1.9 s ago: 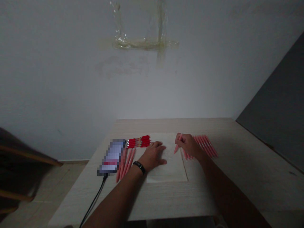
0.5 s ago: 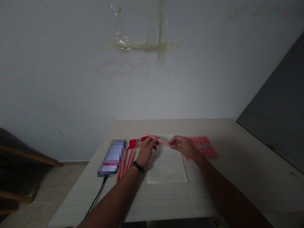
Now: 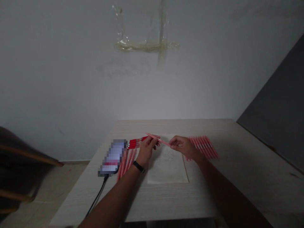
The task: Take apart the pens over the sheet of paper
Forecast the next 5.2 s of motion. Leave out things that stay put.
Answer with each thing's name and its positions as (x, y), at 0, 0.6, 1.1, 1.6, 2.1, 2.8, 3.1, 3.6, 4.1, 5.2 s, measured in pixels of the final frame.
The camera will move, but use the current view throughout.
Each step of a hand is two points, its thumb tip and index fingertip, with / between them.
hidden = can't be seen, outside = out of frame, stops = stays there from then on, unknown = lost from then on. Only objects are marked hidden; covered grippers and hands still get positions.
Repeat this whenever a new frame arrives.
pink pen: (160, 141) (161, 141) (162, 141) (168, 139) (211, 139) (215, 147) stops
left hand: (158, 138)/(160, 139) (158, 138)/(160, 139) (158, 138)/(159, 143) (164, 147)/(165, 143) (164, 153)/(165, 151) (164, 153)/(165, 151) (163, 153)/(165, 151) (165, 153)/(165, 152) (166, 153)/(165, 152) (162, 152)/(164, 150)
right hand: (171, 147)/(169, 145) (170, 151)/(169, 147) (173, 150)/(167, 146) (170, 146)/(171, 144) (211, 141)/(212, 141) (216, 147)/(216, 148) (215, 147)/(216, 148) (216, 146)/(216, 148) (216, 145)/(217, 148) (182, 150)/(182, 148)

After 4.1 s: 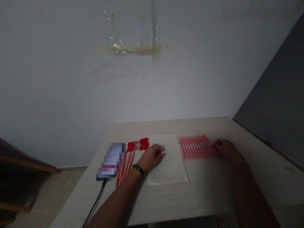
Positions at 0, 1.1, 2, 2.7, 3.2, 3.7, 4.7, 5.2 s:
pink pen: (130, 165) (130, 165) hidden (136, 163) (136, 163) (144, 156) (165, 144) (165, 143)
left hand: (164, 154)/(163, 154) (161, 153)/(162, 151) (136, 166)/(137, 155) (135, 166)/(134, 155) (134, 166)/(133, 157) (142, 157)/(142, 160) (164, 145)/(161, 146) (161, 144)/(159, 149)
right hand: (214, 144)/(215, 146) (181, 150)/(180, 148) (169, 148)/(170, 150) (169, 149)/(169, 151) (169, 149)/(169, 151) (169, 149)/(169, 151) (172, 141)/(173, 145) (171, 143)/(170, 142)

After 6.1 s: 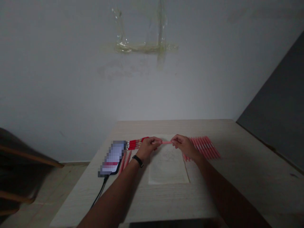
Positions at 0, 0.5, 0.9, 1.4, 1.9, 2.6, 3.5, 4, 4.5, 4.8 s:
pink pen: (166, 143) (164, 145) (164, 145) (164, 147) (158, 144) (160, 151) (161, 152) (159, 151) (159, 151) hidden
pink pen grip section: hidden hidden hidden hidden (175, 147) (171, 153) (172, 154) (179, 145) stops
white pen refill: hidden hidden hidden hidden (167, 146) (166, 155) (167, 154) (169, 149) (168, 149) (171, 151)
left hand: (161, 143)/(161, 143) (162, 143)/(160, 145) (161, 143)/(160, 144) (163, 148)/(163, 148) (159, 147)/(158, 144) (163, 152)/(163, 152) (163, 154)/(164, 156) (161, 153)/(162, 154) (162, 154)/(162, 155) (163, 157)/(165, 156)
right hand: (173, 141)/(173, 144) (170, 147)/(168, 146) (170, 148)/(168, 147) (171, 149)/(168, 148) (173, 147)/(171, 147) (168, 156)/(166, 153) (173, 154)/(173, 153) (177, 147)/(176, 146) (180, 146)/(178, 146) (180, 145)/(178, 144)

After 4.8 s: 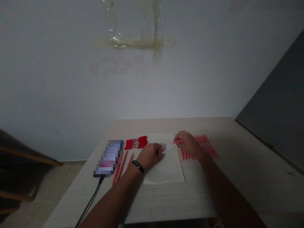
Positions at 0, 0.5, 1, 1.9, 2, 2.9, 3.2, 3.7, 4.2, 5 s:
pink pen: hidden hidden hidden (156, 147) (156, 147) (163, 141) (161, 143) stops
pink pen grip section: (177, 142) (172, 146) (168, 147) (170, 148) stops
white pen refill: (168, 150) (168, 154) (165, 156) stops
left hand: (160, 155)/(162, 155) (165, 155)/(166, 151) (163, 151)/(164, 151) (158, 151)/(158, 148) (158, 150)/(158, 148) (162, 142)/(160, 140) (161, 142)/(160, 140) (160, 143)/(159, 142) (157, 142)/(156, 141) (161, 140)/(160, 141)
right hand: (178, 143)/(176, 143) (173, 147)/(171, 147) (170, 148)/(167, 148) (170, 149)/(169, 148) (171, 148)/(170, 148) (169, 141)/(171, 140) (164, 147)/(165, 146) (168, 144)/(169, 144) (165, 152)/(165, 152) (163, 149)/(165, 148)

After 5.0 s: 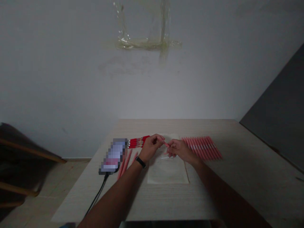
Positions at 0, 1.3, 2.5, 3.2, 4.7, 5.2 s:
pink pen: (163, 142) (161, 144) (160, 150) (160, 149) (163, 149) (164, 149)
left hand: (165, 140)/(164, 141) (160, 146)/(161, 144) unknown
right hand: (167, 149)/(168, 148) (171, 146)/(169, 147) (180, 138)/(179, 140) (174, 147)/(174, 148) (175, 146)/(175, 147) (170, 149)/(172, 150)

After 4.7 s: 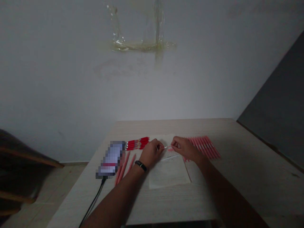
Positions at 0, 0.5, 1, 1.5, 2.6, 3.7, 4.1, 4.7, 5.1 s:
pink pen: (161, 150) (162, 150) (160, 149) (163, 150) (161, 147) (158, 153) stops
white pen refill: (170, 158) (170, 158) (170, 158) (170, 158) (170, 158) (166, 151) (162, 148) (163, 150) (164, 150)
left hand: (162, 148)/(163, 149) (164, 149)/(164, 150) (162, 149)/(161, 147) (162, 151)/(163, 149) (162, 150)/(161, 148) (159, 153)/(160, 154) (155, 151)/(156, 152) (158, 152)/(156, 154) (159, 152)/(158, 154)
right hand: (173, 147)/(174, 148) (169, 150)/(170, 151) (169, 147)/(170, 148) (172, 144)/(172, 144) (172, 152)/(172, 152) (171, 155)/(171, 152) (171, 155)/(171, 155) (172, 149)/(172, 149) (170, 150)/(170, 148)

